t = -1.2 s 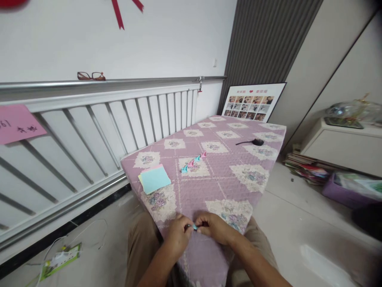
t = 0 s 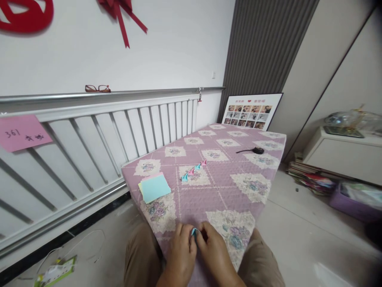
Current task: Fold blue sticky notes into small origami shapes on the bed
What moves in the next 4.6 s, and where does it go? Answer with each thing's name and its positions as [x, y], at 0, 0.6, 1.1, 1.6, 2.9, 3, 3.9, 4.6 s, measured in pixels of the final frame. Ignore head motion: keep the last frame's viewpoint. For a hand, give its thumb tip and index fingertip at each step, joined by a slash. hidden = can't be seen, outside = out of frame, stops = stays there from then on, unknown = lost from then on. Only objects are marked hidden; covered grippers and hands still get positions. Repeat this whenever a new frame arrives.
blue paper origami boat: [193, 232] [194, 236] [193, 239] [194, 247] [198, 248] [197, 247] [194, 241] [200, 250]
left hand: [190, 237]/[195, 234] [191, 241]/[197, 233] [190, 244]/[194, 227] [197, 248]/[197, 231] [197, 251]/[196, 257] [197, 252]/[196, 257] [193, 247]/[193, 254] [196, 245]/[195, 244]
right hand: [198, 232]/[199, 237] [198, 238]/[195, 240] [198, 242]/[193, 243] [202, 247]/[193, 245] [200, 235]/[201, 247] [199, 234]/[200, 249] [198, 241]/[204, 256] [202, 243]/[202, 245]

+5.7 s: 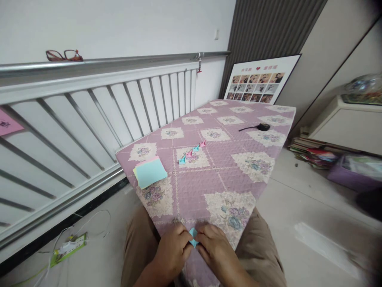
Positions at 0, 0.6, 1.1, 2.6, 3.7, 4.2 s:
left hand: [188, 246]/[194, 243] [191, 241]/[191, 244] [186, 238]/[189, 243] [186, 231]/[186, 236] [187, 232]/[184, 229] [186, 249]/[194, 235]
right hand: [199, 244]/[194, 242] [198, 242]/[193, 240] [198, 240]/[196, 241] [197, 231]/[200, 236] stops

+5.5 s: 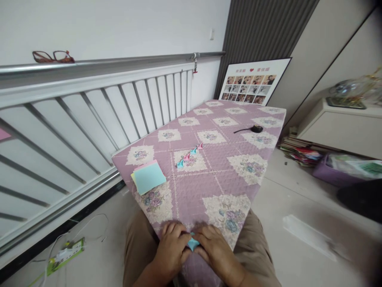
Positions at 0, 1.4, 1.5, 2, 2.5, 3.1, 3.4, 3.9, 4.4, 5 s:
left hand: [191, 247]/[194, 238] [186, 236]/[187, 235] [186, 234]/[187, 235] [187, 234]/[188, 235] [187, 239]/[187, 242] [188, 245]/[191, 239] [188, 247]/[193, 239] [189, 247]/[191, 237] [186, 244]/[188, 235] [184, 236]/[189, 238]
right hand: [194, 248]/[190, 238] [199, 234]/[195, 235] [199, 233]/[195, 235] [200, 234]/[196, 237] [196, 236]/[198, 244] [199, 245]/[193, 241] [199, 240]/[196, 241] [199, 235]/[199, 229] [197, 233]/[198, 222] [200, 243]/[196, 241]

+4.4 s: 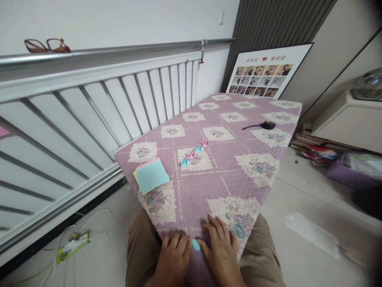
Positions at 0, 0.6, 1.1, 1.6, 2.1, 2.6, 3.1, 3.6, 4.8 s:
blue paper origami boat: [196, 245] [196, 242] [197, 241] [196, 229] [197, 232] [195, 239] [195, 238] [196, 240] [197, 216]
left hand: [190, 249]/[192, 239] [188, 241]/[193, 243] [192, 240]/[196, 242] [184, 229]/[186, 230] [185, 233]/[187, 234] [187, 243]/[194, 237] [188, 245]/[195, 245] [189, 243]/[191, 244] [186, 223]/[191, 222]
right hand: [202, 238]/[203, 226] [205, 250]/[201, 247] [203, 239]/[200, 240] [204, 227]/[205, 235] [205, 232]/[206, 238] [205, 241]/[198, 239] [202, 238]/[194, 235] [204, 236]/[195, 231] [220, 213]/[216, 210]

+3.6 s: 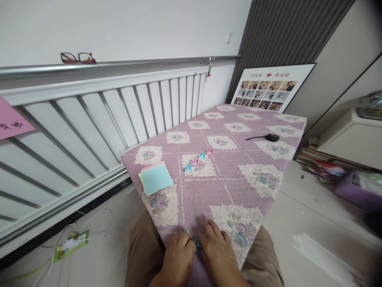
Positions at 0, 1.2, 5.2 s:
blue paper origami boat: [198, 244] [197, 221] [217, 154]
left hand: [190, 246]/[192, 249] [188, 226]/[193, 227] unknown
right hand: [205, 240]/[197, 235] [222, 218]/[218, 216] unknown

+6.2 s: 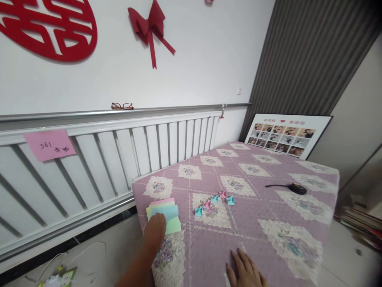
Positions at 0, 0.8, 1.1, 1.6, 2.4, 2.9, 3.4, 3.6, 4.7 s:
blue sticky note sheet: [165, 212] outside [204, 286] [204, 279] stops
left hand: [165, 224]/[165, 225] outside outside/[181, 266] outside outside outside/[211, 286] outside/[210, 283] outside/[209, 283] outside/[209, 279]

